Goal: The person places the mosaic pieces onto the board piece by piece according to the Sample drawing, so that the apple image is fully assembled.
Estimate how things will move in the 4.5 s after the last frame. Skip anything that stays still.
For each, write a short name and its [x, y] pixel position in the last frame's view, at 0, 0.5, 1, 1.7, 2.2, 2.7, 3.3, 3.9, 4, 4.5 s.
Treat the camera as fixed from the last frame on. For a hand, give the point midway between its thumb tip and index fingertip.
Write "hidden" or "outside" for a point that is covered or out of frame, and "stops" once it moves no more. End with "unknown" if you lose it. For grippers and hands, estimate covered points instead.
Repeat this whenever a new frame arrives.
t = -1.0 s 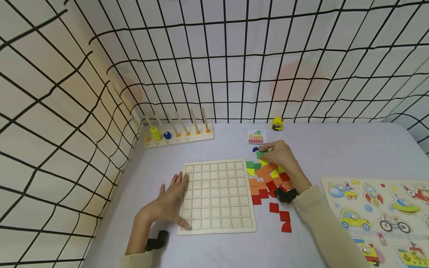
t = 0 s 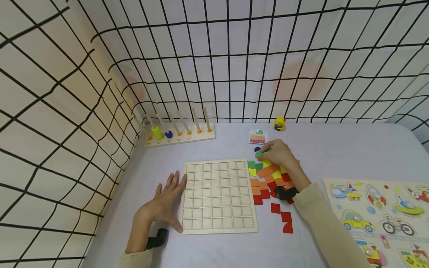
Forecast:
green square tile: [259, 155] [256, 155] [228, 165] [223, 165] stops
right hand: [263, 156] [260, 155] [231, 166] [228, 166] [227, 166] [245, 156] [272, 148] [268, 151] stops

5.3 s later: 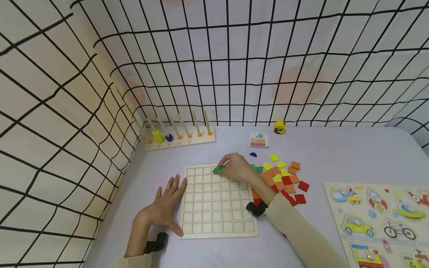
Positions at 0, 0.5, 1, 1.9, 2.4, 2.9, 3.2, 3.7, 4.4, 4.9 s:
green square tile: [252, 167] [252, 167] [253, 168] [254, 169] [255, 165] [248, 165] [224, 175] [218, 178] stops
right hand: [221, 170] [220, 170] [227, 166] [256, 169] [258, 166] [251, 166] [228, 175] [222, 179] [219, 179] [247, 166]

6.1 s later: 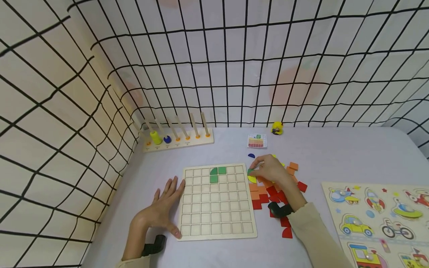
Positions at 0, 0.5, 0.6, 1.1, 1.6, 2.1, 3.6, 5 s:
green quarter-circle tile: [251, 171] [254, 168] [254, 168] [255, 167] [228, 177] [226, 179] [222, 178] [222, 178]
right hand: [253, 171] [256, 167] [256, 167] [254, 167] [228, 179] [229, 179] [261, 167] [260, 155]

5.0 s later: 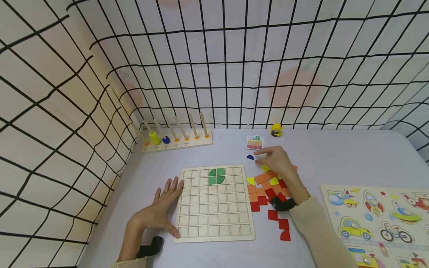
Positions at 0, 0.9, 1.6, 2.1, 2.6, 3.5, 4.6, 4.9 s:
blue semicircle tile: [250, 157] [250, 160] [247, 161] [251, 161] [249, 162] [248, 162] [247, 160] [237, 162]
right hand: [259, 157] [254, 161] [248, 161] [256, 161] [254, 161] [252, 162] [251, 161] [241, 164]

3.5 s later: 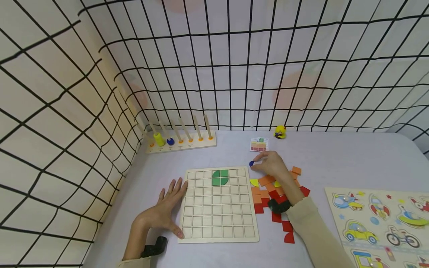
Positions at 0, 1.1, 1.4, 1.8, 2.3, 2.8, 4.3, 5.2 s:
blue semicircle tile: [251, 164] [250, 161] [240, 164] [214, 178] [205, 182] stops
right hand: [256, 164] [254, 162] [245, 166] [218, 180] [211, 184] [211, 185] [282, 164] [283, 170]

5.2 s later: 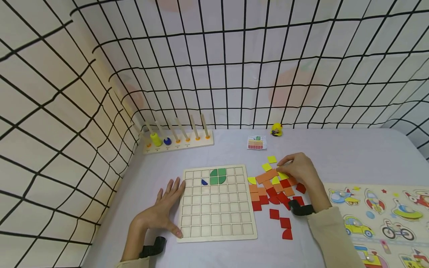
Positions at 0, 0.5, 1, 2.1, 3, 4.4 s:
yellow quarter-circle tile: hidden [280, 169] [280, 170] [275, 165] [266, 164] [231, 187]
right hand: [280, 168] [281, 167] [288, 170] [279, 165] [268, 165] [233, 186]

